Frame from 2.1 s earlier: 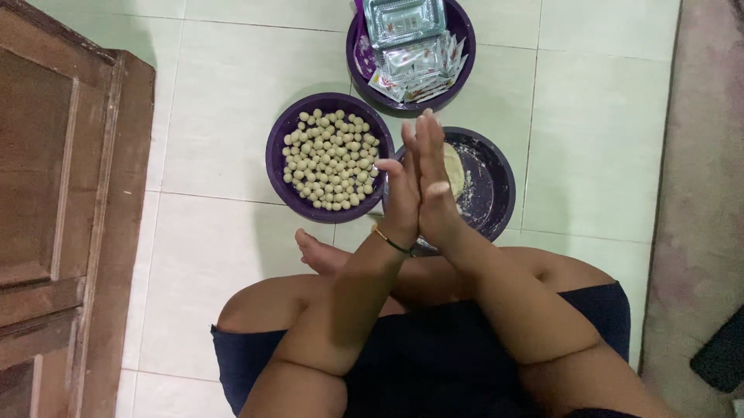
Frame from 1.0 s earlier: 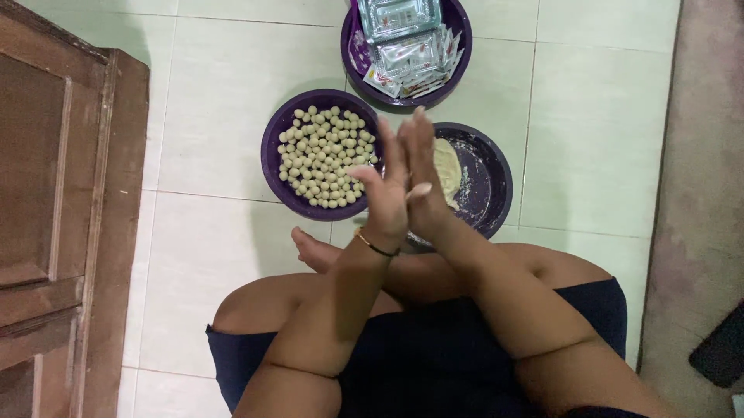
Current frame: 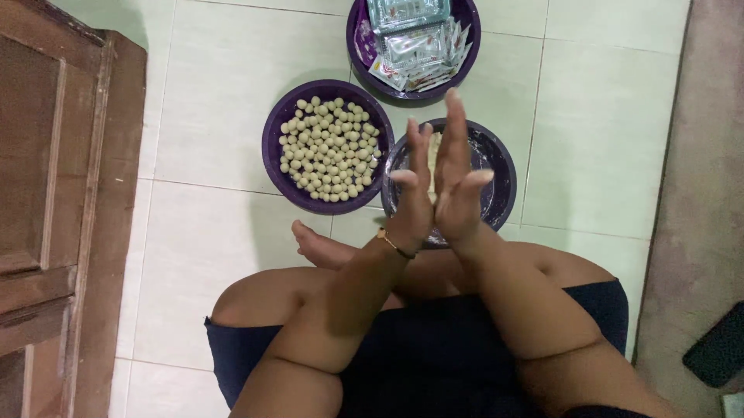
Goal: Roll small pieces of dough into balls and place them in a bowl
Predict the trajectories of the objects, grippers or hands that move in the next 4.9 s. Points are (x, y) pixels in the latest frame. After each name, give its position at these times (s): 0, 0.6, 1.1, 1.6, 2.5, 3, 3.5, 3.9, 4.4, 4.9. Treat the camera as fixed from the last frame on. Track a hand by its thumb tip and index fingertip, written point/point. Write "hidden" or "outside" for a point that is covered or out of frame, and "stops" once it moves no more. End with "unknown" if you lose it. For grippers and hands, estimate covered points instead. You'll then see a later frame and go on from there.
small pale dough ball: (432, 199) (425, 190) hidden hidden (430, 194) (426, 196) (422, 197) (438, 198) (417, 204) (419, 205)
left hand: (397, 176)/(410, 118) (387, 171)/(398, 106) (361, 165)/(383, 99) (382, 181)/(381, 102) (405, 168)/(407, 113) (344, 176)/(375, 106) (359, 181)/(399, 115) (403, 173)/(421, 120) (369, 171)/(388, 116) (361, 166)/(371, 110)
right hand: (477, 181)/(457, 98) (455, 177)/(430, 106) (458, 183)/(433, 114) (454, 161)/(436, 98) (470, 175)/(441, 105) (422, 201)/(404, 127) (459, 171)/(443, 100) (482, 184)/(462, 89) (421, 211)/(411, 122) (432, 201)/(405, 119)

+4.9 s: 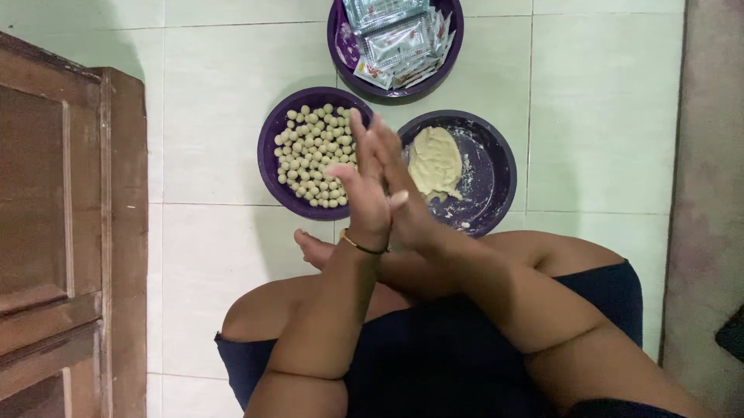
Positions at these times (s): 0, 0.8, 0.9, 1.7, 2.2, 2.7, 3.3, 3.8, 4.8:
small pale dough ball: (406, 202) (410, 203) (410, 203) (418, 192) (418, 197) hidden hidden hidden hidden
left hand: (344, 169)/(353, 112) (336, 170)/(365, 118) (365, 177)/(389, 122) (374, 178)/(399, 120) (371, 178)/(398, 118) (339, 171)/(368, 120) (346, 169)/(357, 130) (326, 172)/(353, 116) (392, 180)/(403, 129)
right hand: (413, 198)/(381, 119) (407, 213)/(380, 125) (431, 202)/(412, 106) (448, 177)/(416, 91) (440, 182)/(422, 94) (405, 208)/(378, 122) (392, 212)/(359, 146) (400, 213)/(365, 132) (431, 177)/(428, 89)

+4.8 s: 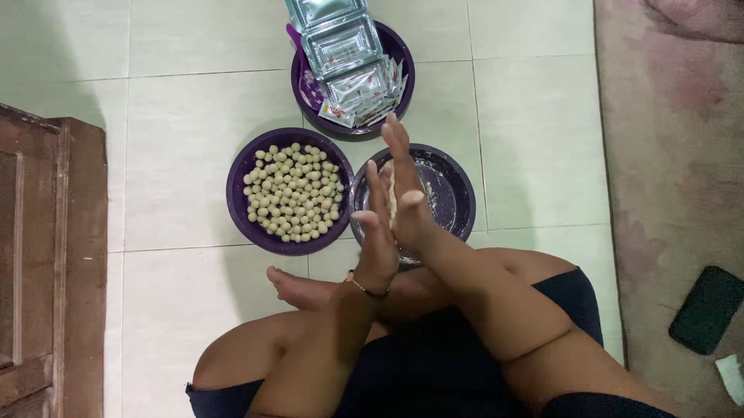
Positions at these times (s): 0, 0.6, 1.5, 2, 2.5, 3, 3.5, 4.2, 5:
left hand: (356, 209)/(365, 162) (369, 206)/(367, 164) (308, 205)/(324, 148) (349, 213)/(362, 160) (386, 216)/(363, 167) (307, 201)/(324, 153) (309, 221)/(319, 151) (286, 213)/(311, 151) (313, 203)/(325, 153)
right hand: (391, 204)/(382, 124) (414, 182)/(384, 123) (371, 205)/(359, 144) (395, 173)/(381, 124) (397, 209)/(385, 129) (304, 274)/(346, 169) (385, 218)/(352, 142) (362, 228)/(338, 155) (352, 252)/(317, 167)

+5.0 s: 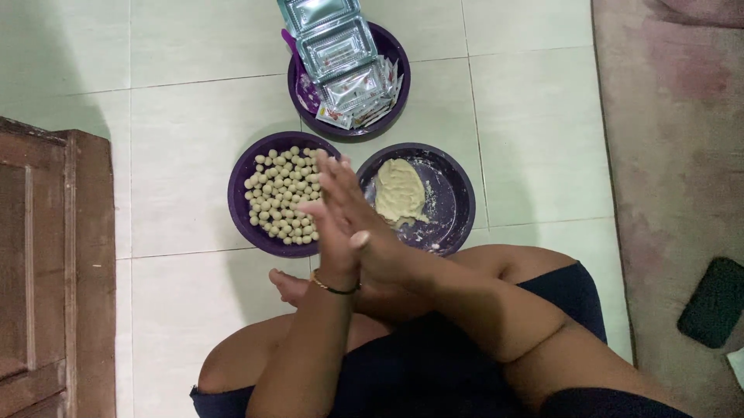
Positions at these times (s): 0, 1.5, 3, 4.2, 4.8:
left hand: (309, 205)/(321, 156) (324, 206)/(353, 168) (330, 206)/(365, 175) (292, 207)/(333, 163) (305, 202)/(322, 151)
right hand: (346, 254)/(311, 169) (376, 221)/(342, 146) (401, 197)/(363, 130) (360, 265)/(327, 172) (373, 234)/(330, 167)

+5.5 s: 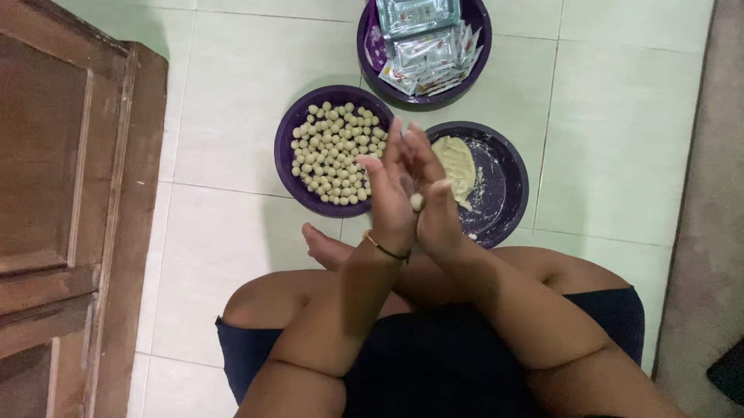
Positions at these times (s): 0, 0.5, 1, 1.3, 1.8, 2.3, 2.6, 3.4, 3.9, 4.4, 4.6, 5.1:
small pale dough ball: (416, 202) (418, 187) (392, 134) (380, 119) hidden hidden hidden hidden hidden hidden hidden hidden
left hand: (355, 165)/(395, 123) (367, 161)/(411, 154) (339, 131)/(371, 123) (328, 122)/(357, 124) (380, 101)/(397, 102) (437, 181)/(433, 175) (432, 181)/(429, 180) (437, 183)/(435, 181) stops
right hand: (442, 171)/(419, 165) (429, 161)/(415, 169) (405, 118)/(391, 122) (391, 106)/(385, 113) (417, 97)/(418, 93) (455, 179)/(458, 177) (445, 183)/(445, 183) (443, 185)/(446, 182) (443, 185)/(441, 170) (442, 184)/(445, 178) stops

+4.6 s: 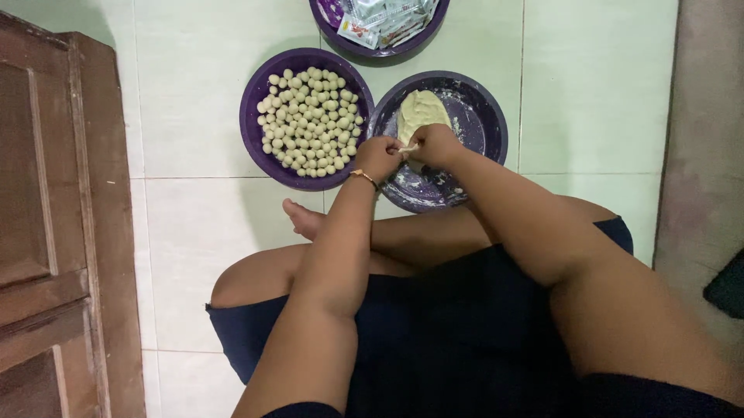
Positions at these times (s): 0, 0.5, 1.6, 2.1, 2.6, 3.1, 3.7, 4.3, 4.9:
small pale dough piece: (406, 150) (405, 149) (391, 176) (417, 224) (428, 167) (423, 140) (394, 136) (399, 137) (381, 162)
left hand: (399, 156)/(401, 154) (396, 155)/(400, 153) (391, 193)/(381, 179) (413, 246)/(408, 234) (383, 309)/(369, 286) (358, 258)/(347, 249) (373, 132)/(384, 128) (392, 129)/(389, 122) (310, 125)/(390, 88)
right hand: (410, 156)/(413, 147) (407, 155)/(413, 152) (402, 168)/(399, 157) (422, 224)/(417, 193) (430, 172)/(426, 158) (424, 146)/(419, 135) (402, 142)/(408, 124) (397, 154)/(404, 127) (411, 148)/(404, 142)

